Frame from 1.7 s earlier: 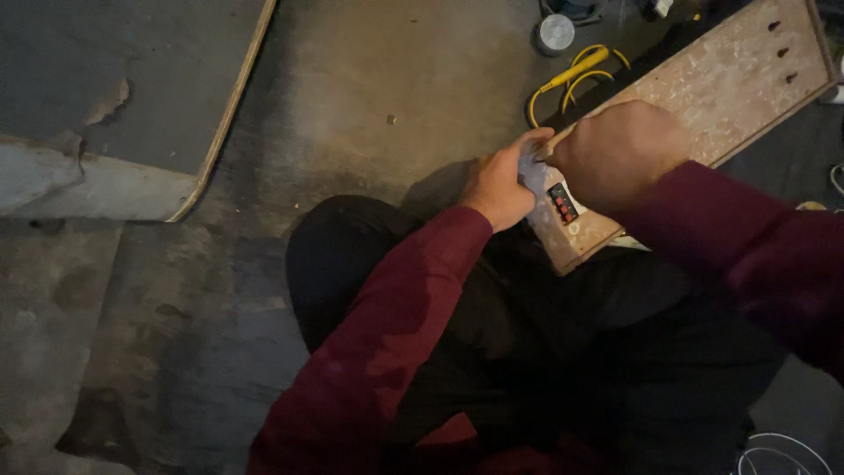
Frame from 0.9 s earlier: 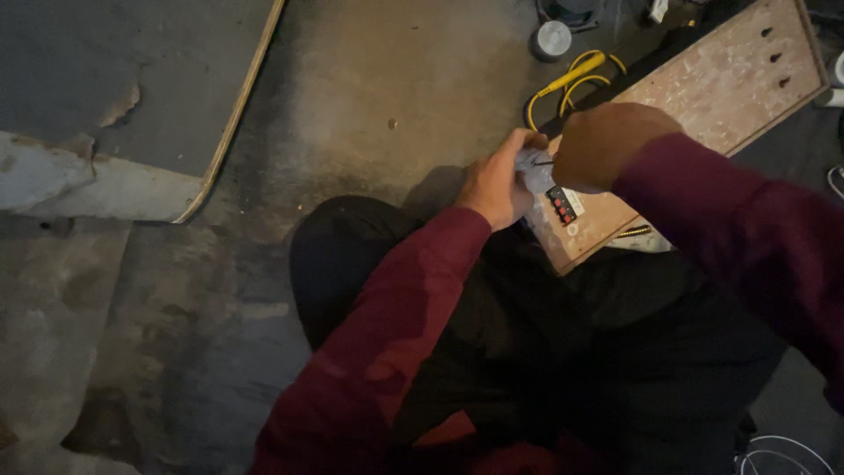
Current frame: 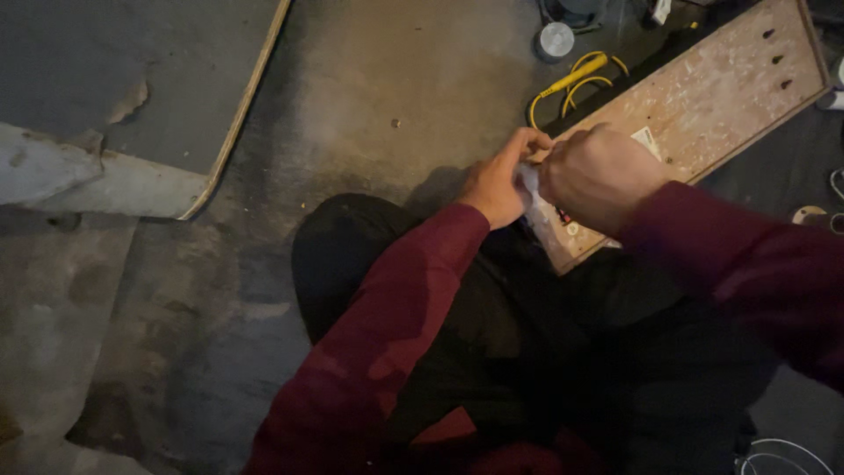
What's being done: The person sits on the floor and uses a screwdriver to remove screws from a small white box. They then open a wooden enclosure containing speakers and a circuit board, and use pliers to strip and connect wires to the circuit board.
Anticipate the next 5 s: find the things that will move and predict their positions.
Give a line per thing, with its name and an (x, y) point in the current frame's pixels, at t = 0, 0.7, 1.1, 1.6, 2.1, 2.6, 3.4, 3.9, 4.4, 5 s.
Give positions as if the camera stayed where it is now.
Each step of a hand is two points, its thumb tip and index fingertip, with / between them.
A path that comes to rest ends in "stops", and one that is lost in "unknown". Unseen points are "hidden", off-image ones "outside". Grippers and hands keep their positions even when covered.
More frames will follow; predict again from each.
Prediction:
green-handled screwdriver: (559, 165) (560, 157) (559, 157) (584, 164) (578, 153) (567, 155) stops
left hand: (524, 184)/(543, 141) (523, 180)/(534, 134) (522, 183)/(536, 136) (538, 167)/(540, 144) (519, 182)/(537, 147) (515, 181)/(543, 137) (521, 182)/(542, 140) (512, 185)/(535, 140) (521, 190)/(537, 142) (524, 181)/(539, 135)
right hand: (565, 175)/(561, 162) (570, 169)/(584, 163) (564, 164)/(574, 161) (590, 164)/(605, 144) (569, 152)/(610, 150) (567, 157)/(589, 156) (576, 161)/(591, 152) (568, 163)/(598, 157) (586, 182)/(589, 175) (569, 158)/(591, 153)

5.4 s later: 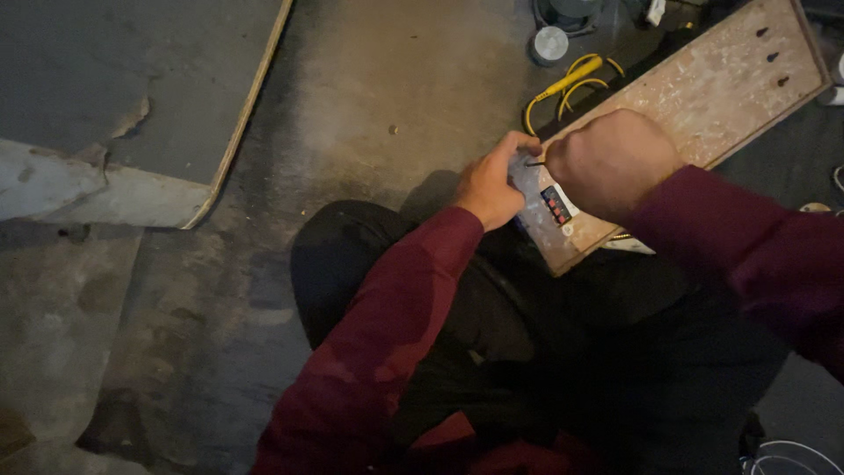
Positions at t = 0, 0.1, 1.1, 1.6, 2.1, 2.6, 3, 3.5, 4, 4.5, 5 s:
green-handled screwdriver: (561, 161) (561, 165) (560, 159) (560, 156) (559, 151) (550, 136) (544, 129) (544, 128) (583, 169) (577, 192) (575, 189)
left hand: (517, 184)/(532, 147) (514, 181)/(532, 146) (511, 187)/(523, 149) (514, 183)/(525, 143) (528, 171)/(519, 167) (535, 154)/(536, 134) (540, 152)/(534, 127) (534, 149)/(529, 129) (493, 151)/(482, 133) (537, 213)/(536, 149) (536, 221)/(535, 151)
right hand: (575, 169)/(589, 171) (579, 173)/(591, 177) (555, 170)/(587, 165) (571, 161)/(584, 161) (547, 154)/(558, 145) (540, 148)/(551, 120) (530, 133)/(544, 124) (533, 131)/(542, 122) (578, 157)/(583, 149) (572, 198)/(558, 219) (579, 195)/(591, 204)

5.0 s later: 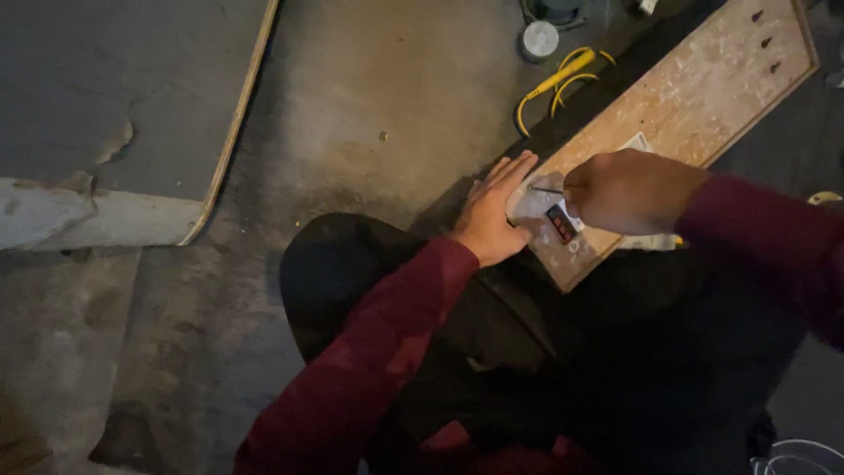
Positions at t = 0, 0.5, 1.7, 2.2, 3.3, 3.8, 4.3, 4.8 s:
green-handled screwdriver: (575, 194) (574, 191) (570, 192) (598, 195) (597, 185) (577, 189) (600, 201) (582, 184)
left hand: (535, 227)/(533, 154) (539, 228)/(532, 152) (534, 229)/(532, 154) (534, 226)/(537, 152) (534, 230)/(534, 151) (538, 216)/(544, 151) (531, 198)/(554, 173) (524, 207)/(524, 150)
right hand: (579, 200)/(592, 208) (574, 201)/(576, 202) (561, 206)/(580, 212) (560, 206)/(564, 184) (560, 200)/(565, 179) (566, 198)/(554, 190) (588, 213)/(592, 188) (582, 185)/(596, 177)

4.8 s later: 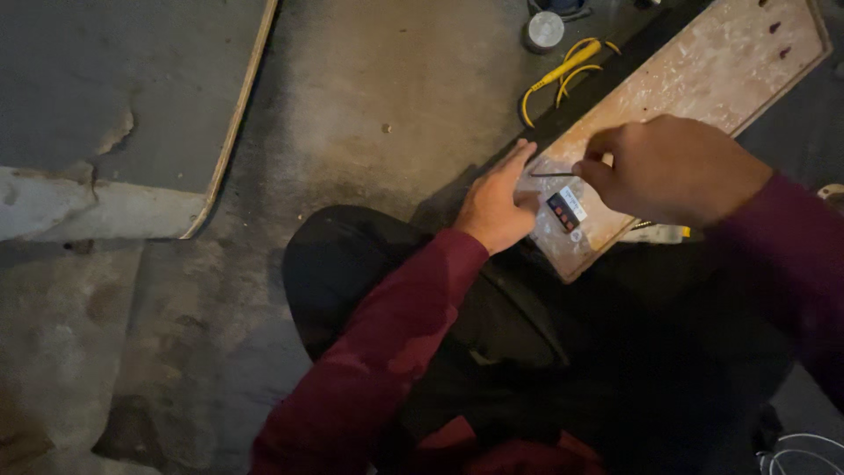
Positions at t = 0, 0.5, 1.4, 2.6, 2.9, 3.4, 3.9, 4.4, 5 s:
left hand: (529, 197)/(529, 139) (541, 218)/(538, 141) stops
right hand: (589, 173)/(602, 166) (571, 173)/(597, 187) (603, 194)/(615, 177) (607, 195)/(603, 176) (585, 174)/(621, 194) (598, 187)/(613, 169) (581, 172)/(606, 167) (591, 186)/(600, 171) (575, 186)/(605, 181)

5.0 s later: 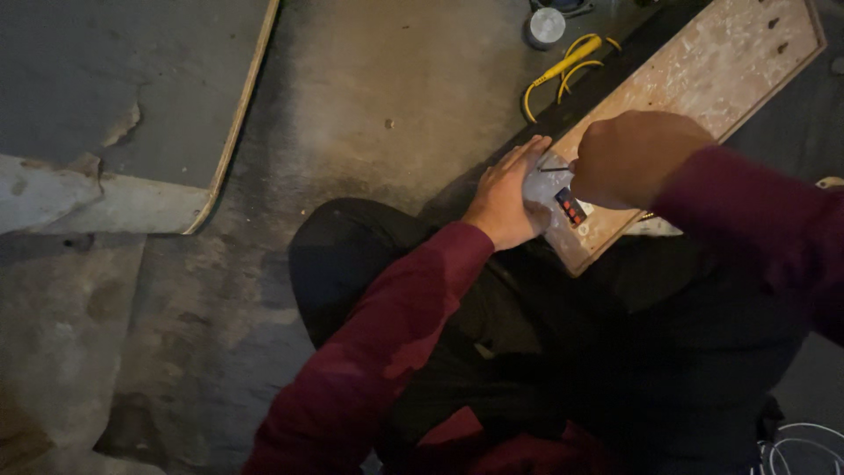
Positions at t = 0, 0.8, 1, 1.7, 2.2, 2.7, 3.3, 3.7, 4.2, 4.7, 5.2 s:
green-handled screwdriver: (582, 166) (614, 147) (611, 177) (610, 191) (606, 189) (608, 186) (609, 185) (606, 185) (601, 182) (587, 165) (582, 177)
right hand: (580, 178)/(609, 174) (615, 172)/(607, 143) (606, 193)/(600, 155) (603, 198)/(603, 184) (593, 194)/(597, 181) (597, 196)/(599, 178) (599, 191)/(603, 176) (598, 191)/(603, 180) (592, 191)/(602, 182) (588, 172)/(611, 175) (604, 202)/(596, 181)

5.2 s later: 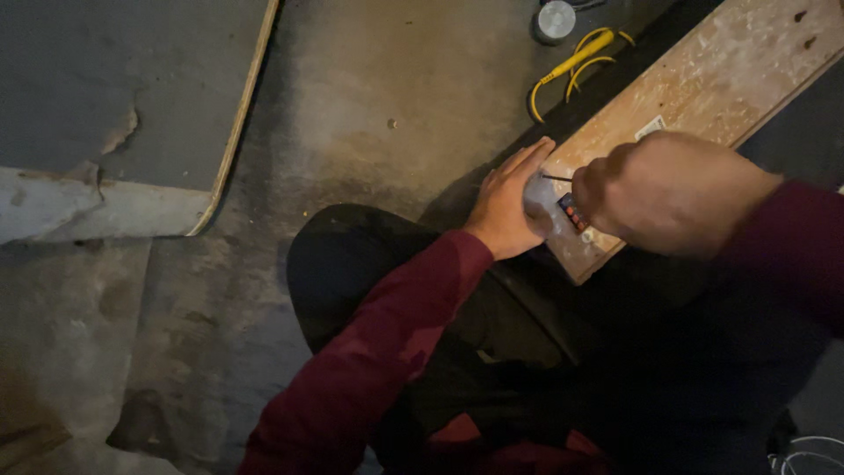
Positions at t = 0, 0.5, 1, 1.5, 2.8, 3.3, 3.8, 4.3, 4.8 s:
green-handled screwdriver: (589, 182) (587, 170) (588, 172) (609, 159) (602, 174) (600, 168) (585, 148) (553, 131) (559, 121)
long wooden speaker enclosure: (696, 110) (701, 115) (697, 111) (704, 110) (706, 107) (706, 107) (711, 103) (717, 108) (717, 108)
left hand: (544, 218)/(549, 139) (540, 210)/(549, 137) (542, 215)/(549, 139) (548, 178)/(563, 158) (524, 194)/(537, 141) (527, 189)/(538, 138) (520, 182)/(530, 135) (534, 149)/(527, 138) (530, 139)/(524, 127)
right hand: (612, 210)/(606, 186) (569, 180)/(607, 184) (620, 194)/(613, 171) (588, 163)/(605, 139) (604, 178)/(600, 159) (599, 167)/(621, 140) (572, 146)/(589, 127) (553, 138)/(565, 120) (548, 135)/(562, 97)

